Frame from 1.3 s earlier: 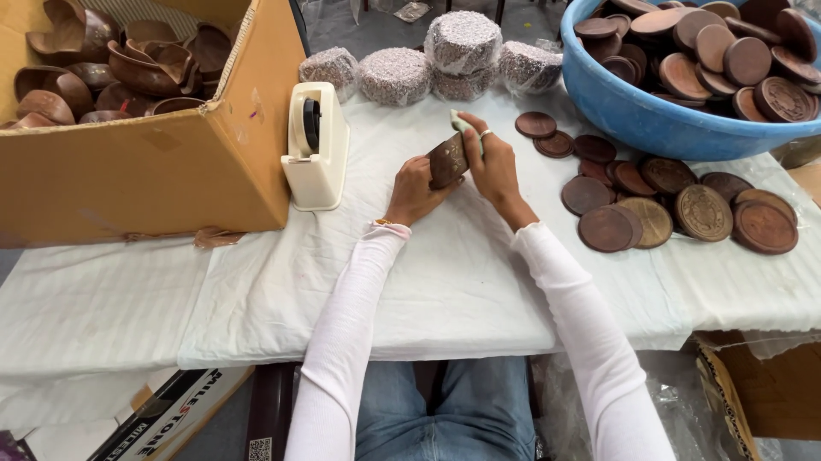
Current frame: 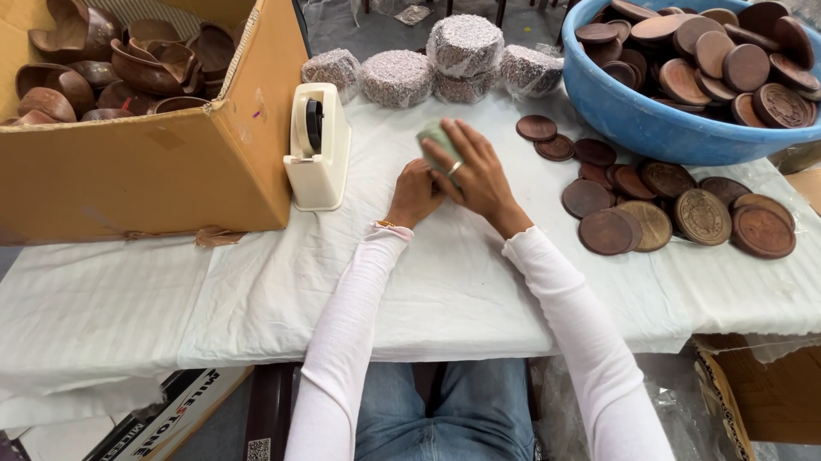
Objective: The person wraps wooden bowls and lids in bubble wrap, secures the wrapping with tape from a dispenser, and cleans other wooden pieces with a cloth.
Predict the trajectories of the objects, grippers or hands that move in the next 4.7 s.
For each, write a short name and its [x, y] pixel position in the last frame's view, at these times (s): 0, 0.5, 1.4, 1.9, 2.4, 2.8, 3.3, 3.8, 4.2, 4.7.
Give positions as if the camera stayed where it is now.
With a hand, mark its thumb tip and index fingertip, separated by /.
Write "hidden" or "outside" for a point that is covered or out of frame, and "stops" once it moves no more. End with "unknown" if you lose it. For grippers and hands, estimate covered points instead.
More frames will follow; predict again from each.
brown wooden bowl: [440, 169] [457, 163] [449, 163] [432, 162] [444, 164] [441, 162] [444, 169] [449, 164] [436, 162] [448, 156]
pale green cloth: [437, 143] [469, 128] [460, 127] [425, 146] [454, 131] [454, 131] [440, 139] [466, 132] [428, 150] [473, 136]
right hand: [433, 168]/[427, 140] [482, 126]/[468, 121] [468, 129]/[459, 113] [417, 181]/[407, 153] [455, 138]/[450, 117] [458, 145]/[455, 118] [438, 154]/[435, 130] [473, 131]/[463, 121] [420, 175]/[413, 151] [480, 131]/[471, 134]

